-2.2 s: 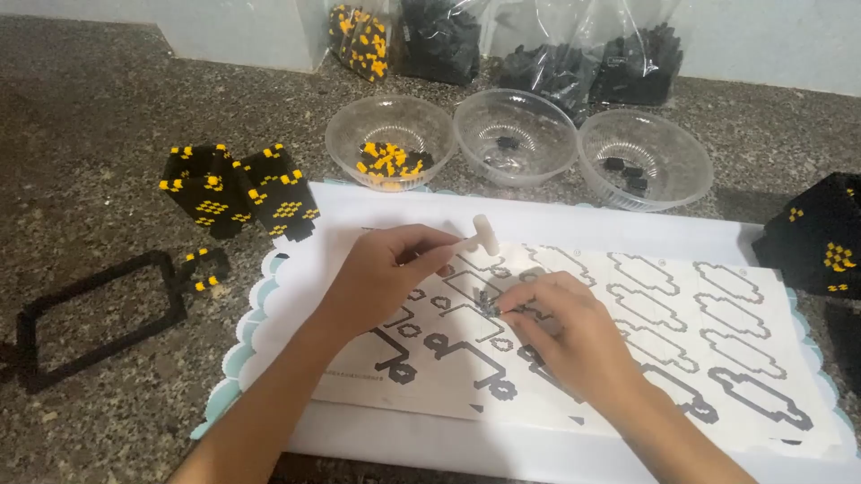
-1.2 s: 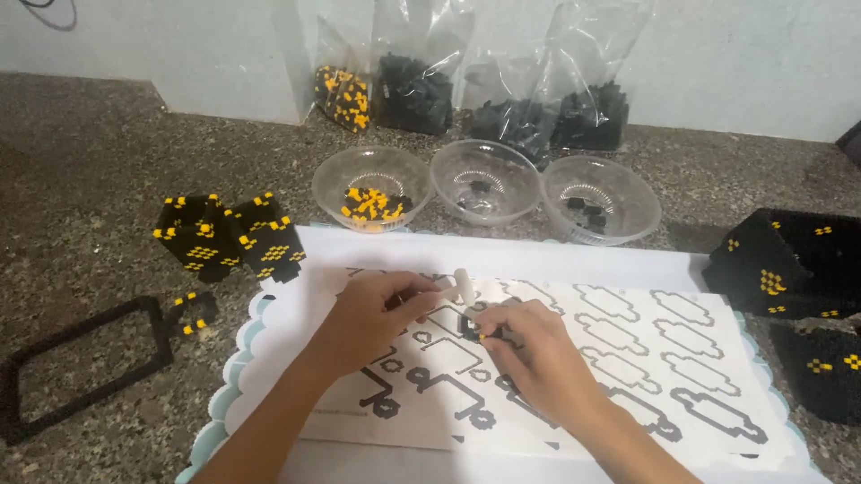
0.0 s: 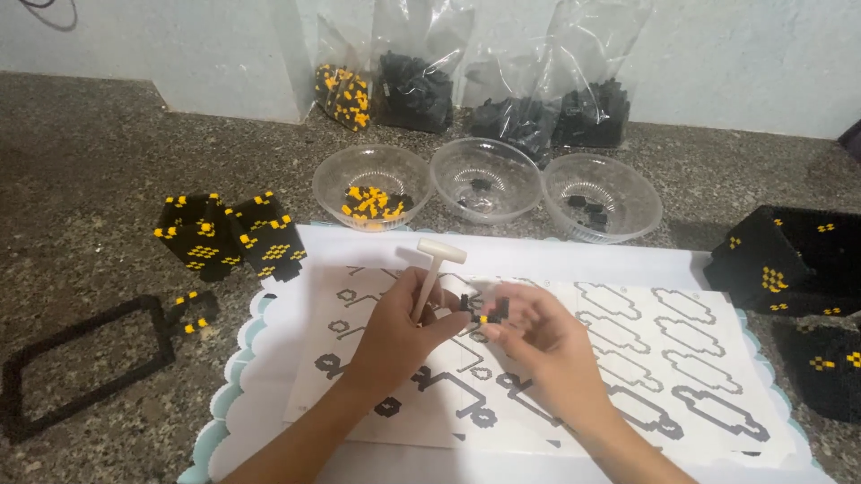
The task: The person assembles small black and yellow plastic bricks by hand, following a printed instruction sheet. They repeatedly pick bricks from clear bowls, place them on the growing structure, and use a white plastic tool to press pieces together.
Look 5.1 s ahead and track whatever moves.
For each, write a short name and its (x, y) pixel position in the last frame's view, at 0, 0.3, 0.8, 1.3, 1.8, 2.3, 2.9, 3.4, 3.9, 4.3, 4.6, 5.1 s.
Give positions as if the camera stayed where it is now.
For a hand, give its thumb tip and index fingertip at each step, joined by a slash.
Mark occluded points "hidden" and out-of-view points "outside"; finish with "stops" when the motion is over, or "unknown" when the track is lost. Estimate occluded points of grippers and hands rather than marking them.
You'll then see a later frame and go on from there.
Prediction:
small white plastic mallet: (429, 281) (435, 284) (422, 281) (422, 278) (431, 278) (461, 335) (438, 286) (384, 295) (326, 341) stops
small curved black and yellow brick assembly: (483, 312) (483, 316) (480, 314) (491, 305) (472, 345) (468, 350) (474, 346) (482, 317) (468, 315) (471, 318) stops
left hand: (464, 319)/(435, 310) (471, 324)/(442, 316) (470, 324)/(426, 311) (457, 307)/(440, 305) (416, 276)/(419, 306) (451, 330)/(441, 347) (426, 280)/(420, 311) (381, 288)/(375, 288) (458, 327)/(459, 302) (456, 329)/(457, 297) (458, 330)/(461, 287) (452, 323)/(460, 290)
right hand: (486, 330)/(485, 293) (483, 328)/(511, 356) (492, 324)/(486, 329) (508, 318)/(492, 313) (495, 346)/(492, 308) (488, 356)/(472, 323) (490, 354)/(474, 330) (498, 330)/(486, 294) (491, 336)/(486, 296) (496, 325)/(488, 290) (500, 323)/(491, 296) (500, 321)/(489, 300)

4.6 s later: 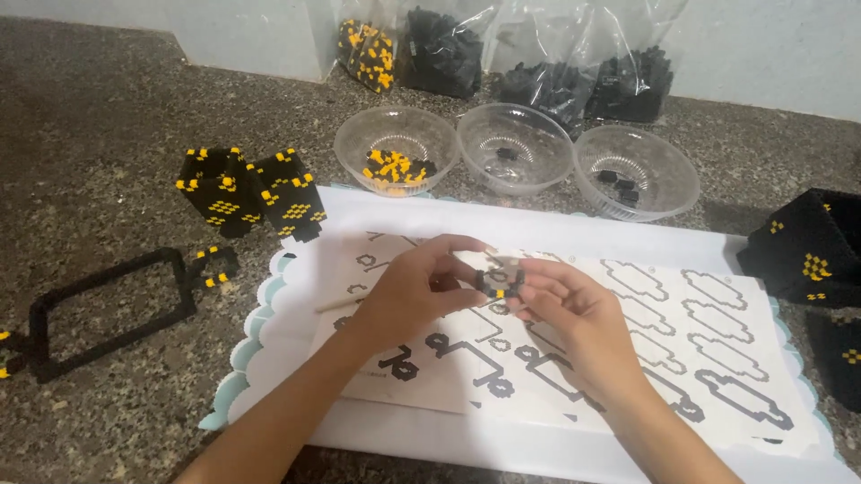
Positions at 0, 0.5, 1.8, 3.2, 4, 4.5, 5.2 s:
small curved black and yellow brick assembly: (499, 286) (500, 283) (543, 257) (496, 299) (536, 281) (526, 276) (523, 272)
left hand: (482, 299)/(486, 255) (475, 292)/(484, 259) (387, 239)/(415, 210) (449, 267)/(461, 252) (404, 208)/(420, 208) (410, 208)/(422, 213) (414, 212)/(426, 217)
right hand: (525, 294)/(515, 267) (524, 292)/(513, 270) (554, 283)/(543, 260) (522, 308)/(506, 280) (558, 276)/(541, 264) (551, 273)/(537, 259) (549, 276)/(538, 262)

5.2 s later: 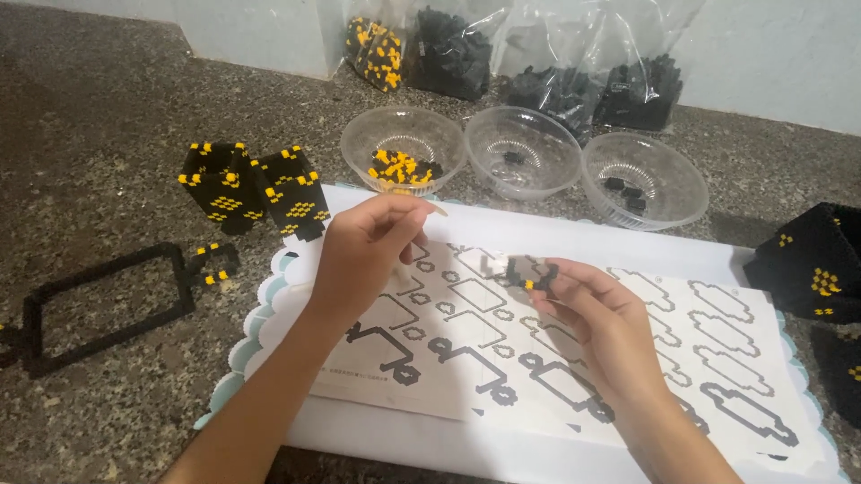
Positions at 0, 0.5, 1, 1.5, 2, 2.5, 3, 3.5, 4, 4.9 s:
small white plastic mallet: (401, 274) (401, 274) (401, 274) (401, 274) (401, 274) (401, 274) (401, 274) (401, 274) (386, 272) (511, 312)
small curved black and yellow brick assembly: (530, 278) (533, 279) (509, 294) (502, 307) (504, 275) (486, 276) (524, 327) (509, 332) stops
small black brick: hidden hidden hidden hidden hidden hidden hidden (577, 276) (577, 290) (577, 317)
left hand: (422, 214)/(434, 220) (429, 218)/(439, 225) (503, 297)/(503, 267) (503, 305)/(507, 278) (504, 257)/(500, 242) (488, 262)/(482, 234) (531, 332)/(533, 314) (496, 341)/(525, 296) (357, 289)/(372, 261) (486, 313)/(483, 334)
right hand: (557, 284)/(546, 269) (561, 281)/(548, 269) (539, 311)/(520, 281) (525, 296)/(516, 292) (553, 284)/(543, 269) (499, 159)/(493, 159) (546, 167)/(531, 170) (577, 292)/(575, 265) (567, 292)/(546, 287) (539, 318)/(534, 325)

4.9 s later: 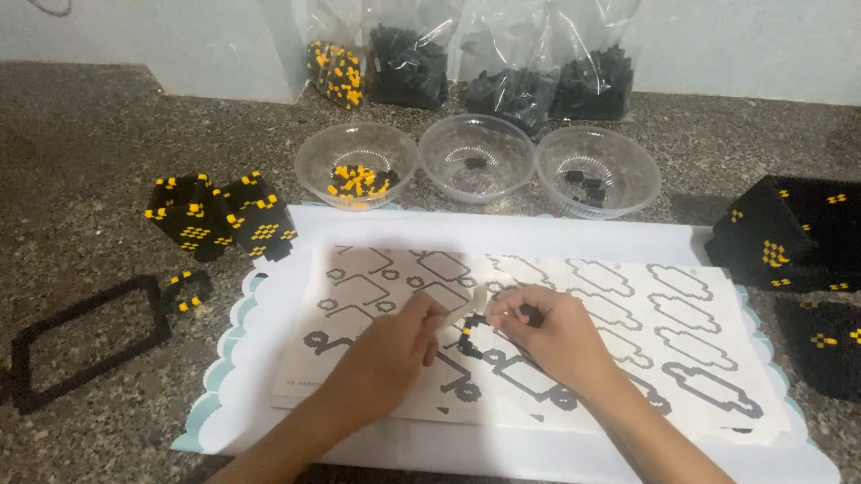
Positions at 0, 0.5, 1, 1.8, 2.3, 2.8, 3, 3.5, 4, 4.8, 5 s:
small white plastic mallet: (456, 315) (437, 334) (447, 348) (446, 332) (433, 351) (439, 346) (443, 352) (330, 310) (309, 315) stops
small black brick: (530, 313) (531, 315) (530, 314) (530, 314) (530, 315) (530, 316) (530, 315) (545, 312) (512, 339) (490, 341) (489, 338)
left hand: (435, 318)/(436, 338) (423, 327)/(416, 346) (437, 341)/(432, 363) (438, 295)/(435, 345) (418, 318)/(409, 344) (432, 327)/(428, 349) (438, 329)/(432, 348) (344, 310)/(330, 311) (438, 357)/(469, 314) (482, 338)/(510, 328) (473, 333)/(502, 320)
right hand: (494, 318)/(490, 324) (496, 319)/(488, 323) (495, 318)/(489, 324) (497, 318)/(490, 326) (499, 328)/(490, 319) (498, 326)/(491, 317) (498, 325)/(491, 318) (507, 301)/(496, 307) (491, 356)/(488, 352) (490, 353)/(465, 306) (492, 349)/(479, 303)

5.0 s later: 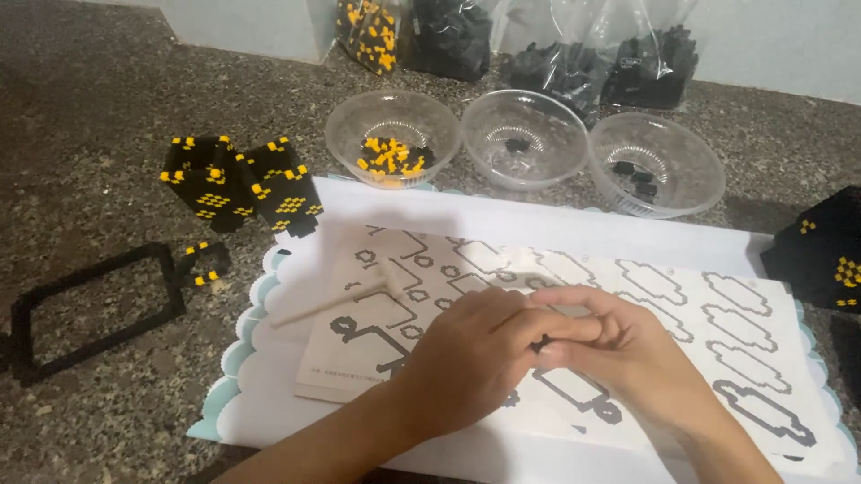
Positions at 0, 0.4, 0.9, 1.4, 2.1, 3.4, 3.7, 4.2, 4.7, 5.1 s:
small black brick: (541, 344) hidden hidden hidden (517, 310) hidden hidden (505, 329) (509, 320) (512, 321)
left hand: (526, 338)/(565, 329) (582, 387)/(597, 387) (558, 372)/(580, 366) (500, 148)/(521, 134) (496, 316)/(508, 304) (452, 244)/(460, 236) (482, 281)/(486, 267) (498, 311)/(513, 305) (500, 315)/(508, 310) (506, 318)/(511, 318)
right hand: (540, 355)/(525, 302) (575, 384)/(539, 303) (583, 389)/(546, 333) (580, 318)/(549, 309) (528, 320)/(543, 289) (503, 357)/(508, 317) (506, 350)/(505, 304) (501, 348)/(497, 321) (507, 339)/(519, 322) (508, 339)/(527, 322)

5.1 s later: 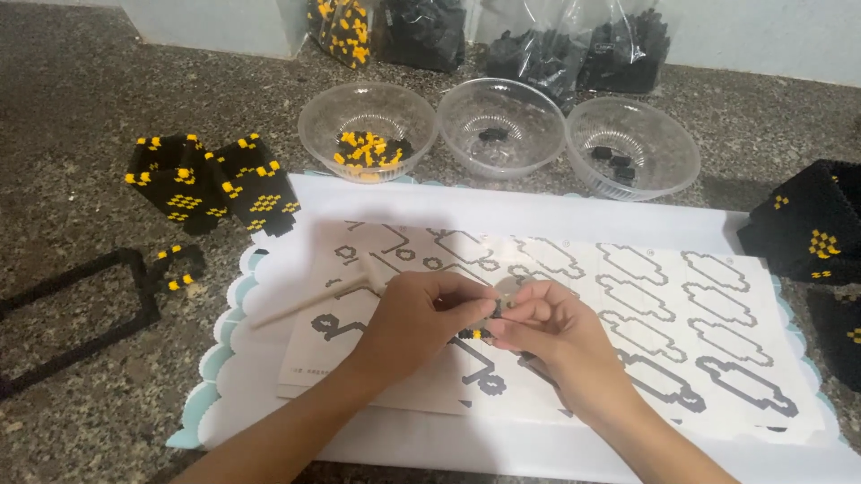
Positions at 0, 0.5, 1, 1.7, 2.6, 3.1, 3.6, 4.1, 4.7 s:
small white plastic mallet: (320, 298) (320, 298) (320, 298) (320, 298) (320, 298) (320, 298) (320, 298) (339, 295) (443, 291)
left hand: (489, 305)/(495, 305) (488, 307)/(494, 306) (486, 308)/(492, 310) (482, 320)/(490, 313) (485, 323)/(486, 324) (486, 309)/(492, 309) (320, 319)/(316, 288) (339, 315)/(327, 298) (430, 282)/(447, 297)
right hand: (493, 327)/(512, 308) (493, 327)/(510, 312) (493, 331)/(510, 314) (488, 339)/(505, 316) (488, 339)/(517, 327) (489, 333)/(514, 321) (480, 331)/(494, 320) (486, 342)/(490, 327) (484, 340)/(493, 337)

